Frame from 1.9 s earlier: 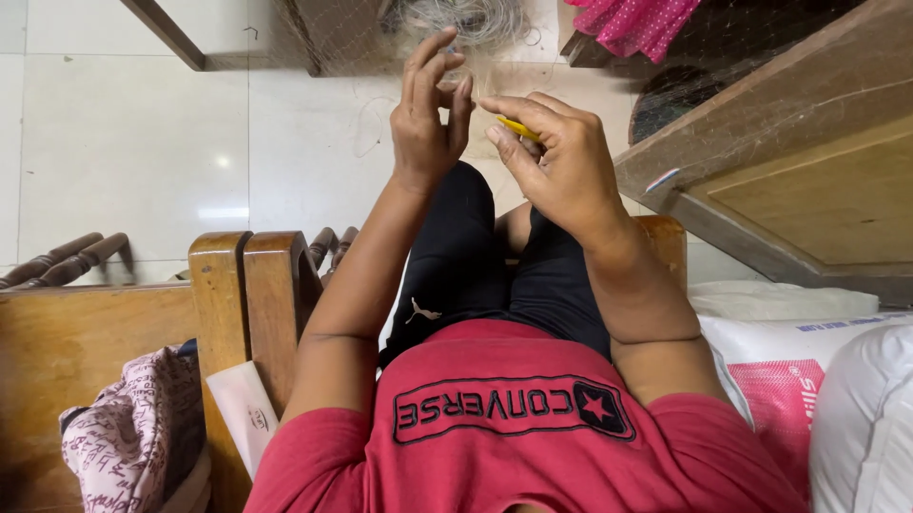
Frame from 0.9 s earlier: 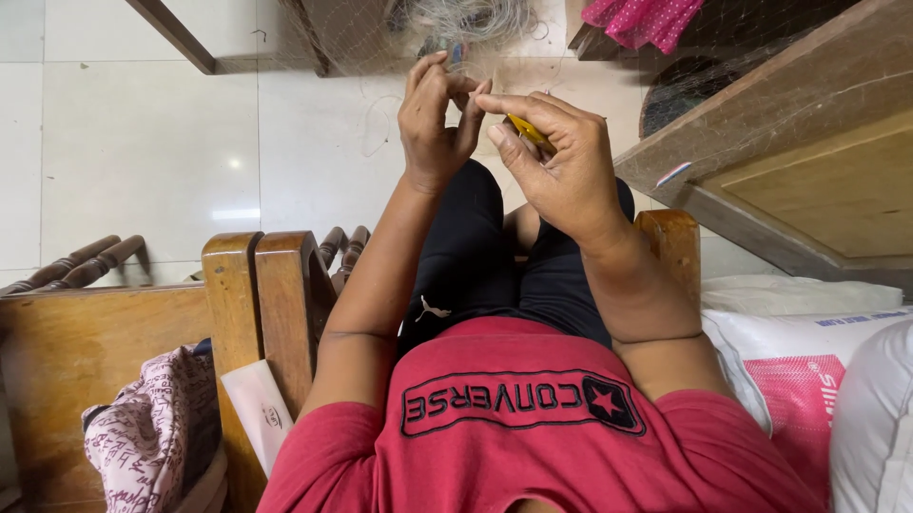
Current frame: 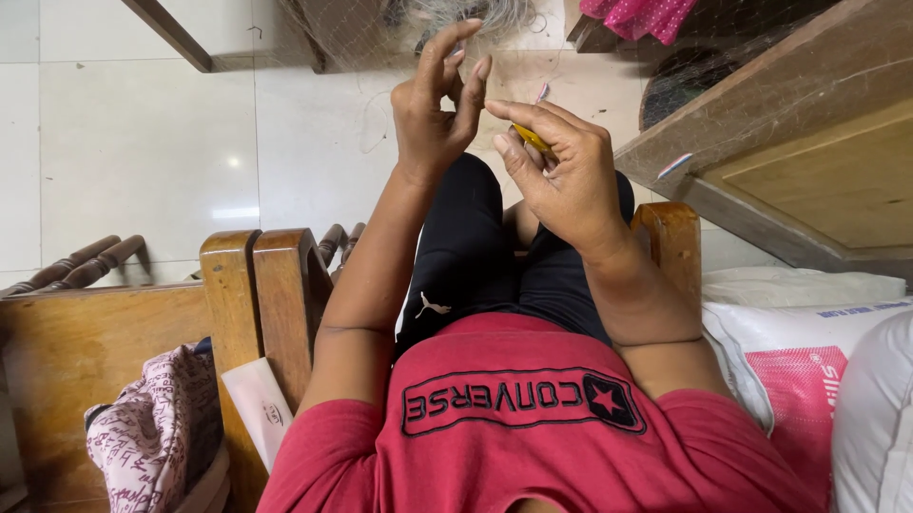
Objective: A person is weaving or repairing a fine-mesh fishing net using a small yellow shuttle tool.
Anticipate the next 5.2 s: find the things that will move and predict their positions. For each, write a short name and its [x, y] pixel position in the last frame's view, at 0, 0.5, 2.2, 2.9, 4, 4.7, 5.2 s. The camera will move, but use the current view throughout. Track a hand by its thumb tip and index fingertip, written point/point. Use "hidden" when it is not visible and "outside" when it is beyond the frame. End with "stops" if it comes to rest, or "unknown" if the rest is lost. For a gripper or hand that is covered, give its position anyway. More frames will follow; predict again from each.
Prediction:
yellow netting shuttle: [535, 140] [520, 135] outside [592, 107] [570, 71] [671, 89] [545, 230]
fine-mesh fishing net: [499, 71] [490, 69] [452, 22] [494, 32] [505, 39] [494, 45] [497, 42]
left hand: [485, 65]/[473, 29] [459, 59]/[456, 25] outside/[439, 5] [464, 27]/[477, 19] [489, 57]/[483, 47] [464, 50]/[461, 51] [465, 56]/[450, 71]
right hand: [497, 137]/[487, 106] [479, 132]/[469, 96] outside [616, 88]/[614, 93] [520, 57]/[511, 62] [636, 74]/[608, 25] [530, 178]/[508, 160]

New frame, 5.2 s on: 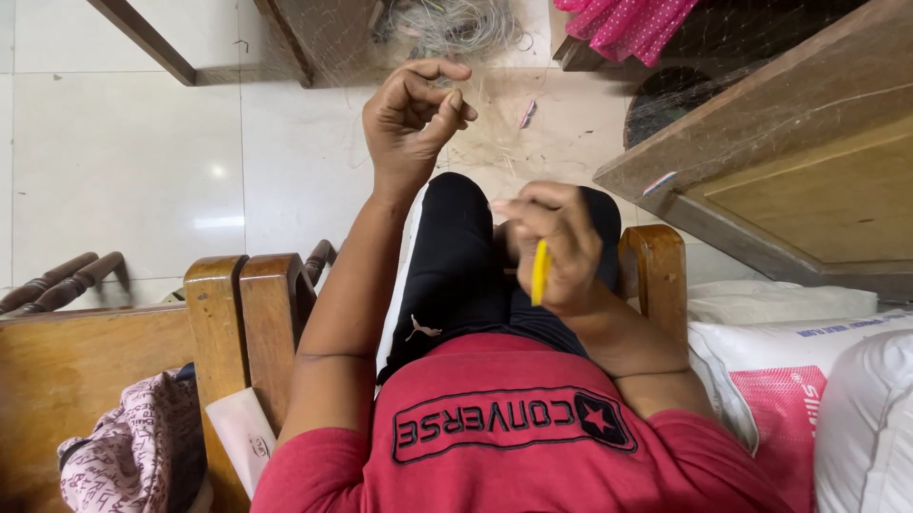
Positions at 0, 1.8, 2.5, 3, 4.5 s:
yellow netting shuttle: [539, 271] [389, 27] [364, 59] [544, 62] [550, 23]
fine-mesh fishing net: [491, 83] [416, 83] [413, 81] [441, 81] [469, 85]
left hand: [459, 95]/[444, 109] [342, 59]/[354, 63] [375, 66]/[384, 65] [401, 69]/[408, 72] [441, 80]/[410, 32]
right hand: [524, 219]/[502, 201] [396, 8]/[389, 16] [347, 44]/[340, 47] [567, 65]/[588, 45] [530, 9]/[526, 20]

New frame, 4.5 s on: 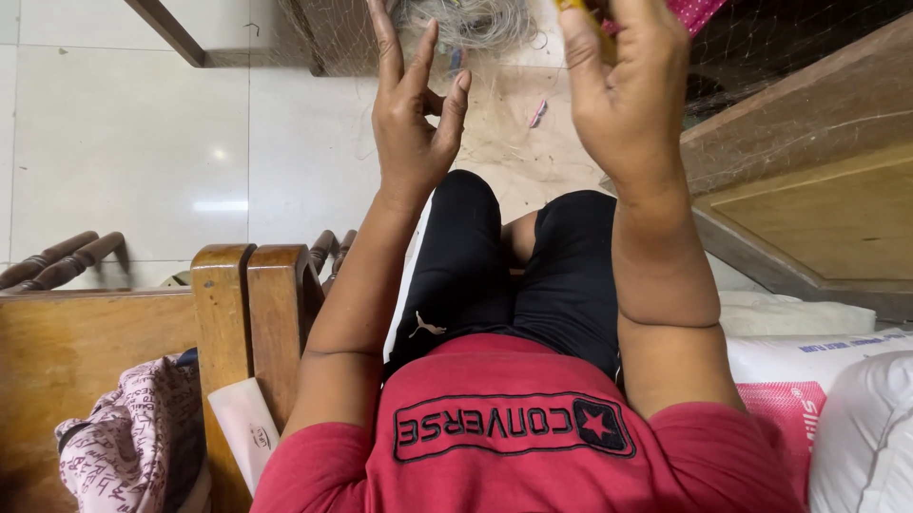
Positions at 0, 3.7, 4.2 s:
yellow netting shuttle: [588, 20] hidden [513, 184]
fine-mesh fishing net: [492, 78] [470, 102] [469, 88]
left hand: [464, 73]/[436, 21] [414, 92]/[358, 38] [409, 98]/[357, 46]

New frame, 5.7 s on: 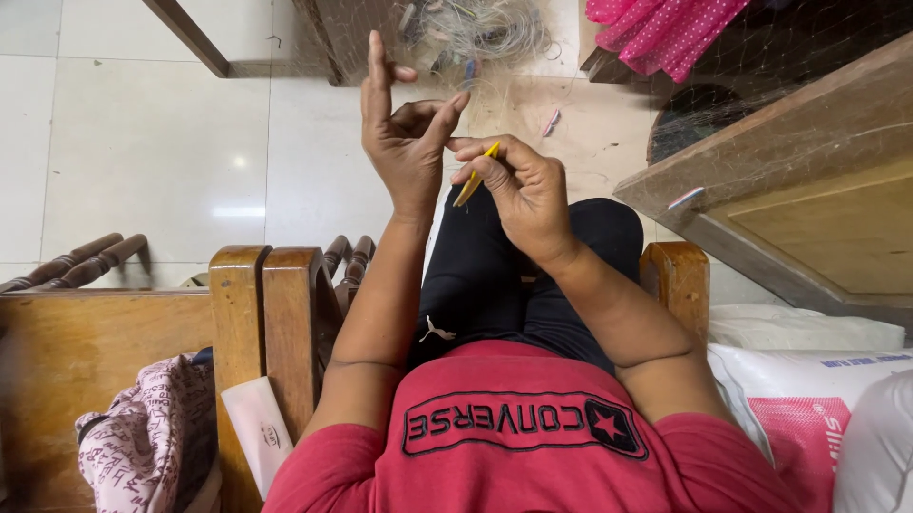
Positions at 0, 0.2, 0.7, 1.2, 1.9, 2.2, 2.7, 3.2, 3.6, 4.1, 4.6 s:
yellow netting shuttle: [476, 174] [477, 175] [480, 185] [480, 188] [538, 192] [553, 195] [559, 200] [556, 197] [571, 186] [570, 172] [536, 179]
fine-mesh fishing net: [491, 88] [488, 88] [484, 102] [494, 95] [535, 80] [534, 77] [532, 83] [538, 74] [528, 80] [523, 79] [538, 55]
left hand: [463, 96]/[370, 42] [458, 92]/[374, 43] [393, 114]/[409, 70] [406, 94]/[426, 69] [499, 38]/[515, 2] [500, 85]/[504, 17] [484, 90]/[494, 14] [497, 45]/outside [482, 98]/[482, 9] [465, 115]/[466, 38] [492, 74]/[496, 69]
right hand: [476, 158]/[462, 156] [479, 155]/[464, 157] [482, 169]/[467, 173] [483, 173]/[466, 173] [556, 173]/[531, 175] [577, 179]/[549, 180] [582, 180]/[556, 182] [581, 182]/[553, 182] [591, 168]/[565, 170] [595, 146]/[568, 150] [546, 162]/[523, 167]

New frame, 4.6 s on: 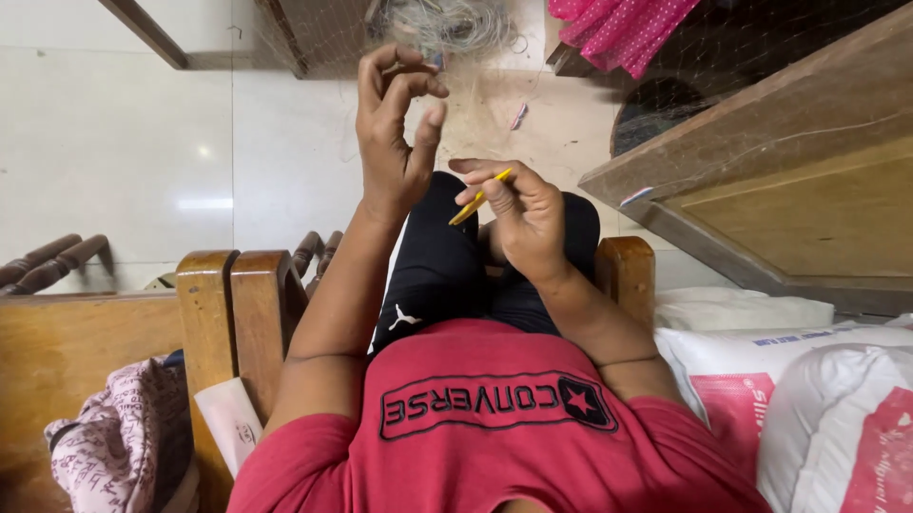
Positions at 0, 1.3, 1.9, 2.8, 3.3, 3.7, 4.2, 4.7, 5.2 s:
yellow netting shuttle: [482, 197] [464, 67] [493, 79] [523, 118] [545, 125] [563, 114] [588, 91] [591, 94] [557, 111]
fine-mesh fishing net: [478, 86] [443, 72] [456, 63] [487, 76] [476, 93] [479, 88] [486, 80] [496, 76] [488, 78]
left hand: [435, 105]/[442, 96] [413, 70]/[417, 76] [439, 78]/[438, 81] [465, 81]/[467, 75] [417, 76]/[427, 50] [428, 78]/[433, 62] [418, 76]/[429, 59] [454, 53]/[446, 59] [467, 62]/[455, 73]
right hand: [489, 182]/[470, 184] [451, 68]/[448, 54] [446, 84]/[446, 74] [492, 112]/[495, 88] [509, 117]/[500, 116] [526, 106]/[518, 103] [546, 79]/[541, 81] [552, 78]/[545, 79] [515, 97]/[508, 97]

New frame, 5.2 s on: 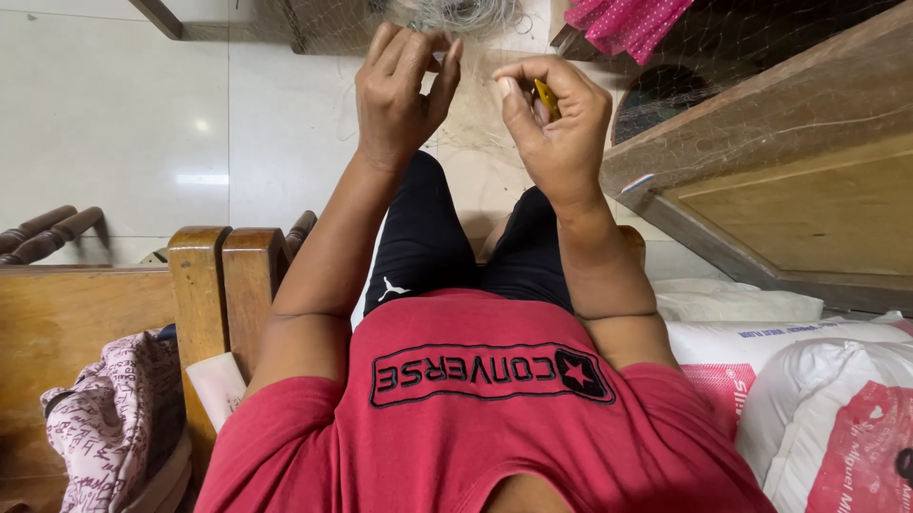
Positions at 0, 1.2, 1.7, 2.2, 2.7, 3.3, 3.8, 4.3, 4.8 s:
yellow netting shuttle: [546, 97] [461, 27] [451, 26] [478, 94] [558, 33] [510, 72] [505, 79] [493, 116] [485, 73]
fine-mesh fishing net: [478, 60] [442, 39] [440, 36] [457, 46] [466, 51] [476, 43] [471, 48] [470, 48] [454, 44]
left hand: [458, 42]/[446, 54] [425, 33]/[433, 49] [436, 38]/[445, 35] [437, 42]/[444, 44] [429, 32]/[439, 40] [464, 12]/[454, 31] [468, 40]/[444, 39] [462, 36]/[439, 35] [437, 28]/[437, 38]
right hand: [504, 80]/[498, 80] [451, 20]/[448, 19] [444, 35]/[445, 15] [499, 143]/[504, 137] [569, 14]/[559, 5] [496, 72]/[493, 71] [469, 80]/[463, 82] [490, 68]/[476, 100] [473, 39]/[463, 32]

